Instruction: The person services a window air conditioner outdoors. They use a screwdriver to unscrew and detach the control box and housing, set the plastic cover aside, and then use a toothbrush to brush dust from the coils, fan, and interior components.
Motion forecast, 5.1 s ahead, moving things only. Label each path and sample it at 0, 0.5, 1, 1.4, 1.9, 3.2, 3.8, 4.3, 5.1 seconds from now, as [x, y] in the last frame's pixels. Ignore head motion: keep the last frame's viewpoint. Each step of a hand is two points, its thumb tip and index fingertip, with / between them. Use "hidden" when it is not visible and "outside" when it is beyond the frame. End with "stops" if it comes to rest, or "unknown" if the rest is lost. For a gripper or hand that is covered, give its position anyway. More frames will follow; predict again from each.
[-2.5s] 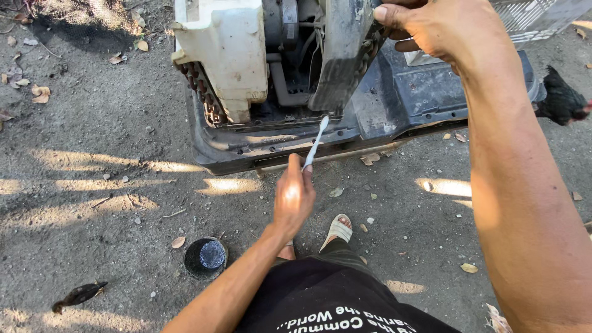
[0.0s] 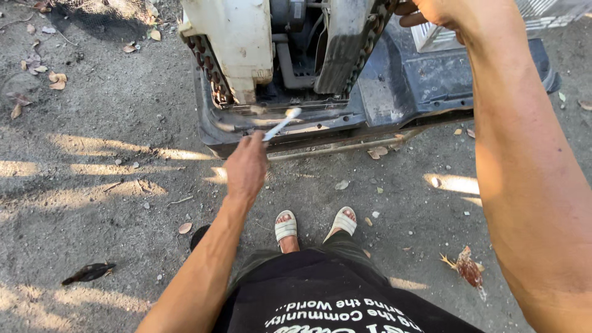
white toothbrush: [280, 126] [264, 119] [230, 103] [198, 50] [154, 37] outside outside outside outside
gray finned blower wheel: hidden hidden hidden hidden hidden [246, 3] outside [246, 3] outside
left hand: [260, 142]/[258, 137] [234, 132]/[233, 131] [205, 120]/[206, 118] [171, 73]/[173, 69] [126, 44]/[124, 40] outside outside outside outside

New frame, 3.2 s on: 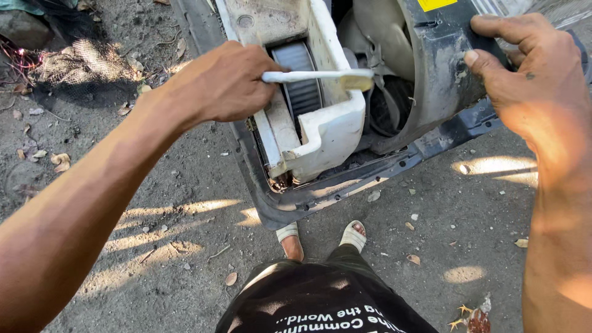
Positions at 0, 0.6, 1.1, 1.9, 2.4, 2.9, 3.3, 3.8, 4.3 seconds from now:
white toothbrush: [317, 76] [292, 28] [312, 67] [253, 31] [255, 99] [244, 122] [245, 123] [269, 123] [285, 128]
left hand: [261, 86]/[280, 82] [260, 67]/[276, 57] [263, 93]/[274, 78] [267, 77]/[286, 90] [247, 143]/[261, 147] [240, 160]/[249, 172] [242, 159]/[249, 172] [267, 158]/[266, 171] [280, 161]/[277, 173]
right hand: [471, 60]/[482, 25] [469, 61]/[479, 29] [469, 61]/[478, 26] [475, 61]/[486, 26] [483, 42]/[472, 33] [481, 39]/[453, 34] [487, 46]/[451, 33] [484, 51]/[453, 42] [455, 65]/[465, 37]

